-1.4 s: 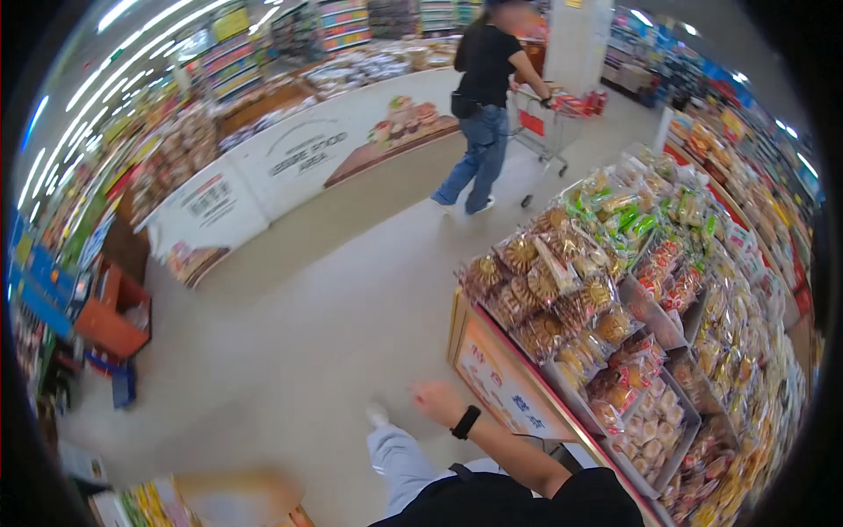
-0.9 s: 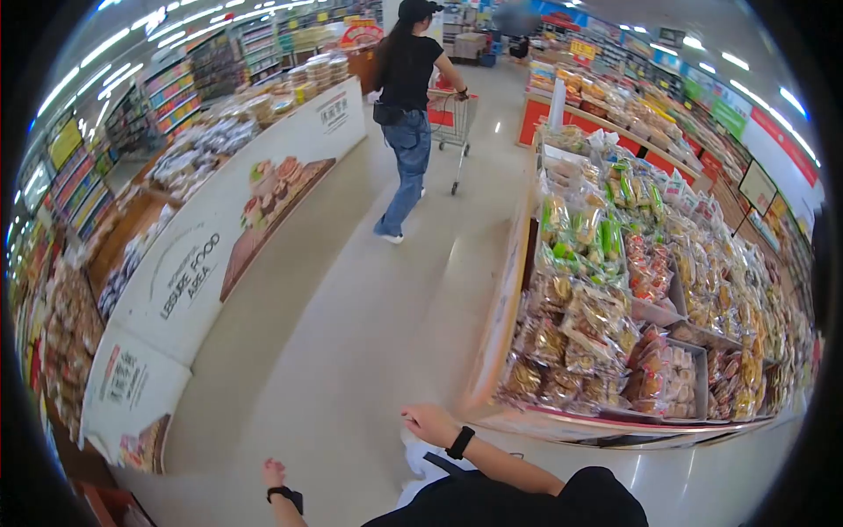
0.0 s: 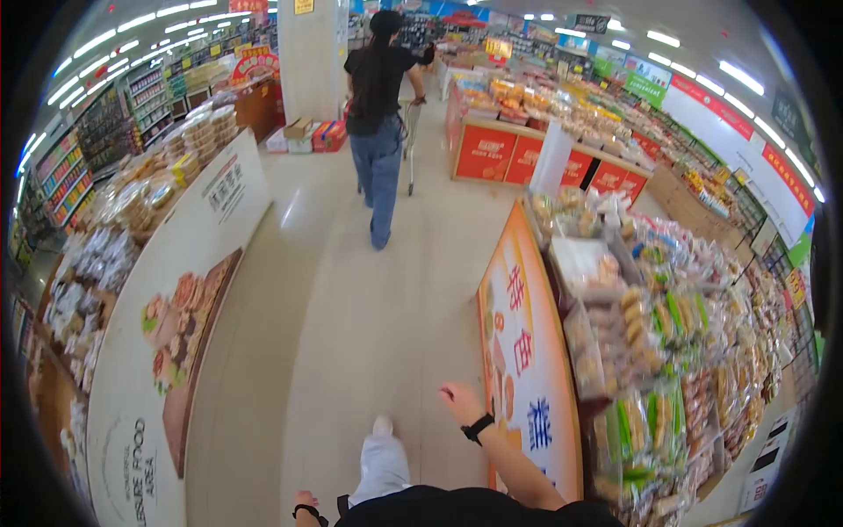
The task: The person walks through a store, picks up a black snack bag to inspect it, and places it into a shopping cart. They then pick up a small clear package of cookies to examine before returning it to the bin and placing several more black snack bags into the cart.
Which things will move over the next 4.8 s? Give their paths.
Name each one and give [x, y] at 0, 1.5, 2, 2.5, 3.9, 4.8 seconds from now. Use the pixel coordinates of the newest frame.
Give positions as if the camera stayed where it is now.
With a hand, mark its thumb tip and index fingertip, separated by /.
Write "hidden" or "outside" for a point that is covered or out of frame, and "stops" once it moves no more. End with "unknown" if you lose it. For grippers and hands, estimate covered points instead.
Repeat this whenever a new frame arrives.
left hand: [311, 493]/[310, 492] [395, 159]/[396, 162] [380, 153]/[377, 154] [394, 128]/[393, 130] [422, 80]/[422, 80] [411, 86]/[410, 87]
right hand: [439, 392]/[439, 388] [475, 209]/[476, 213] [451, 146]/[453, 151] [441, 103]/[442, 105] [450, 69]/[450, 70] [439, 62]/[439, 63]

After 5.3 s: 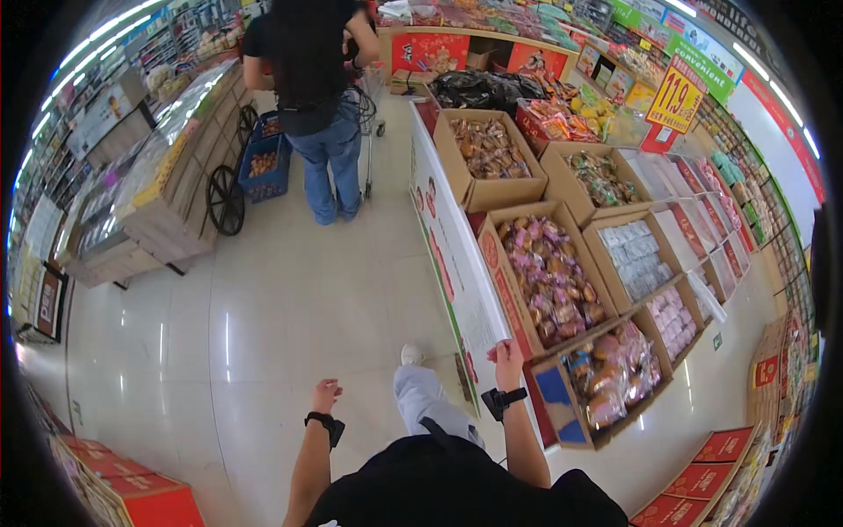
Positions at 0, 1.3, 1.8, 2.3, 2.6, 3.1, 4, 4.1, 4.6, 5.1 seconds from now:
black soy snack bag: hidden [462, 88] [462, 88] [462, 88] [462, 88] [463, 87] [508, 85] [506, 84] [499, 71] [499, 71]
left hand: [334, 384]/[336, 380] [411, 95]/[414, 99] [438, 83]/[441, 82] [446, 87]/[453, 75] [447, 82]/[447, 75] [447, 81]/[449, 72] [445, 87]/[456, 74] [444, 84]/[452, 71] [452, 90]/[457, 89] [452, 70]/[457, 72]
right hand: [499, 343]/[497, 344] [461, 123]/[460, 126] [463, 132]/[463, 134] [457, 115]/[457, 118] [459, 104]/[465, 109] [467, 96]/[472, 100] [505, 90]/[512, 100] [505, 93]/[518, 104] [480, 104]/[484, 118] [458, 90]/[466, 95]

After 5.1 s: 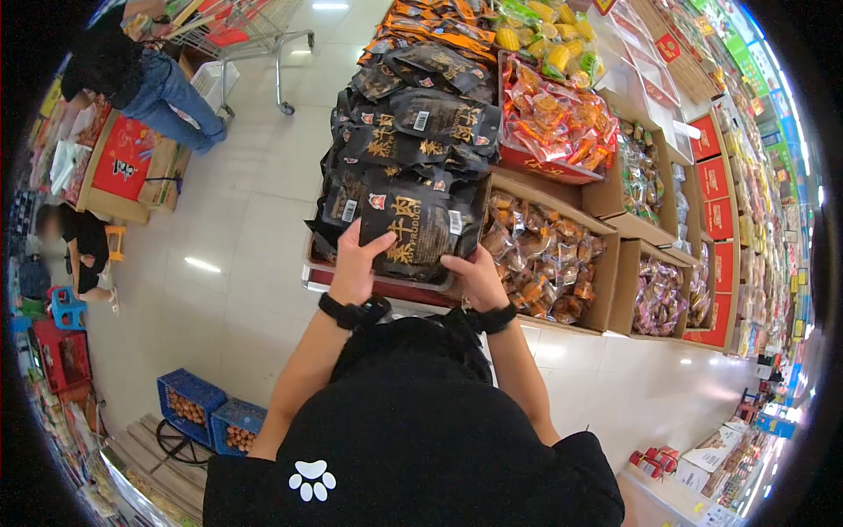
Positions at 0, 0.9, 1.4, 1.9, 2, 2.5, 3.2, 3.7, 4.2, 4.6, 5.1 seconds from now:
black soy snack bag: [416, 229] [409, 220] [415, 229] [424, 228] [426, 229] [432, 235] [421, 234] [427, 228] [369, 231] [393, 245] [420, 233]
left hand: [394, 236]/[391, 219] [404, 283]/[395, 252] [402, 307]/[394, 258] [400, 313]/[392, 261] [401, 314]/[393, 260] [398, 315]/[389, 271] [403, 321]/[394, 266] [406, 304]/[365, 230] [360, 254]/[354, 221] [373, 274]/[370, 230] [382, 263]/[381, 241]
right hand: [449, 254]/[452, 235] [419, 260]/[415, 243] [428, 255]/[426, 242] [439, 262]/[437, 241] [440, 264]/[438, 241] [439, 279]/[438, 250] [441, 260]/[432, 245] [435, 255]/[435, 241] [396, 314]/[404, 266] [430, 270]/[425, 245] [438, 252]/[434, 238]

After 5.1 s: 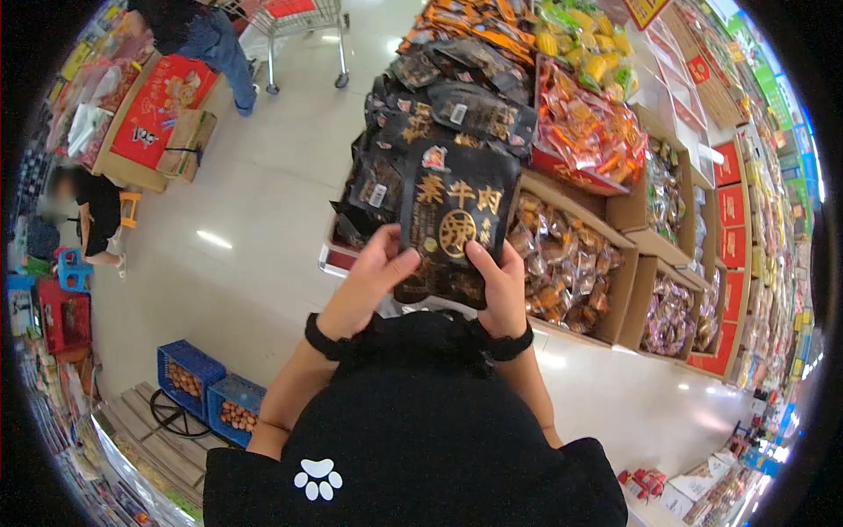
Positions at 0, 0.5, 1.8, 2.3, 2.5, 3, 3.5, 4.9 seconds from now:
black soy snack bag: [454, 224] [410, 221] [219, 121] [302, 121] [316, 131] [316, 123] [307, 139] [327, 136]
left hand: [415, 249]/[414, 228] [401, 262]/[400, 242] [197, 147]/[213, 141] [271, 140]/[289, 131] [282, 141]/[304, 135] [278, 128]/[304, 117] [276, 143]/[297, 131] [281, 140]/[292, 144]
right hand: [471, 245]/[467, 231] [428, 243]/[425, 232] [222, 132]/[232, 125] [298, 137]/[308, 133] [311, 149]/[325, 145] [299, 167]/[318, 165] [292, 165]/[311, 166] [302, 150]/[322, 149]

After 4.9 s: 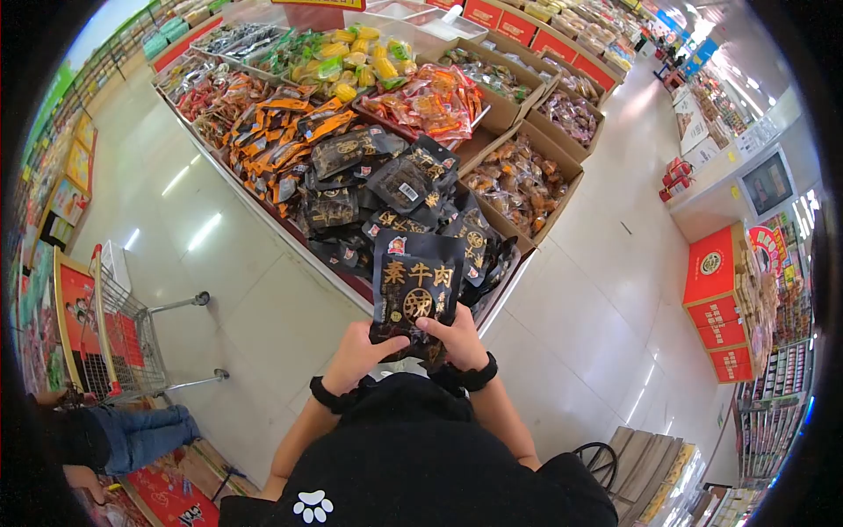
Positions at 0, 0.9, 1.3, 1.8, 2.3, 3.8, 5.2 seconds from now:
black soy snack bag: [416, 295] [420, 295] [409, 291] [412, 291] [425, 293] [438, 290] [460, 296]
left hand: [404, 337]/[402, 332] [406, 323]/[406, 315] [397, 315]/[398, 315] [400, 320]/[399, 316] [405, 332]/[404, 330] [418, 325]/[422, 319] [444, 364]/[443, 327]
right hand: [418, 323]/[418, 308] [424, 324]/[425, 307] [413, 319]/[413, 302] [421, 313]/[420, 299] [434, 316]/[432, 301] [472, 299]/[452, 297] [452, 309]/[447, 292]

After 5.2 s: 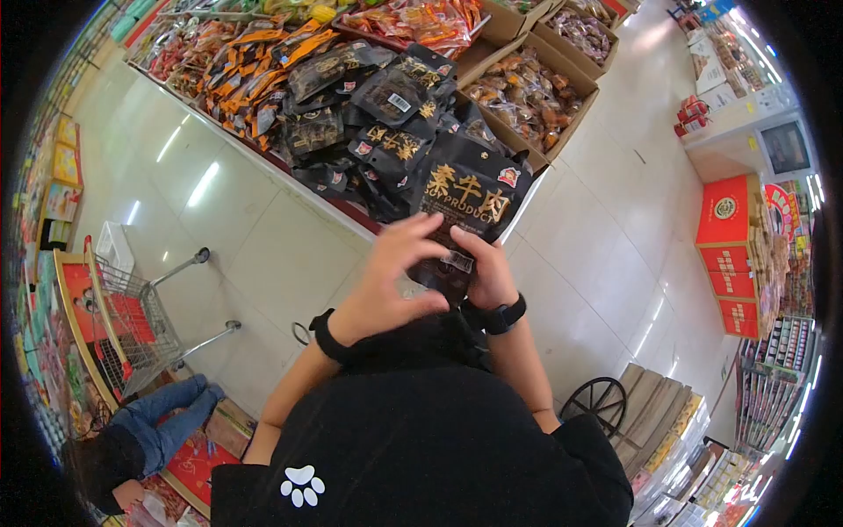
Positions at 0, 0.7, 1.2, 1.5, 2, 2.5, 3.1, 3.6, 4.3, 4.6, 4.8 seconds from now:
black soy snack bag: [464, 216] [432, 231] [447, 219] [450, 214] [538, 178] [469, 127] [504, 138] [497, 142] [481, 158] stops
left hand: [446, 301]/[443, 255] [415, 274]/[417, 250] [423, 301]/[417, 238] [419, 292]/[412, 236] [365, 282]/[364, 263] [368, 270]/[373, 266] [353, 256]/[366, 256] [359, 249]/[373, 248] [398, 260]/[409, 260] [478, 235]/[481, 233] [551, 226]/[551, 225]
right hand: [454, 232]/[447, 212] [456, 232]/[441, 222] [484, 214]/[462, 206] [487, 206]/[464, 202] [540, 179]/[545, 184] [460, 142]/[467, 146] [494, 143]/[501, 151] [496, 150]/[501, 157] [497, 182]/[501, 170] [555, 224]/[553, 218] [587, 235]/[585, 230]

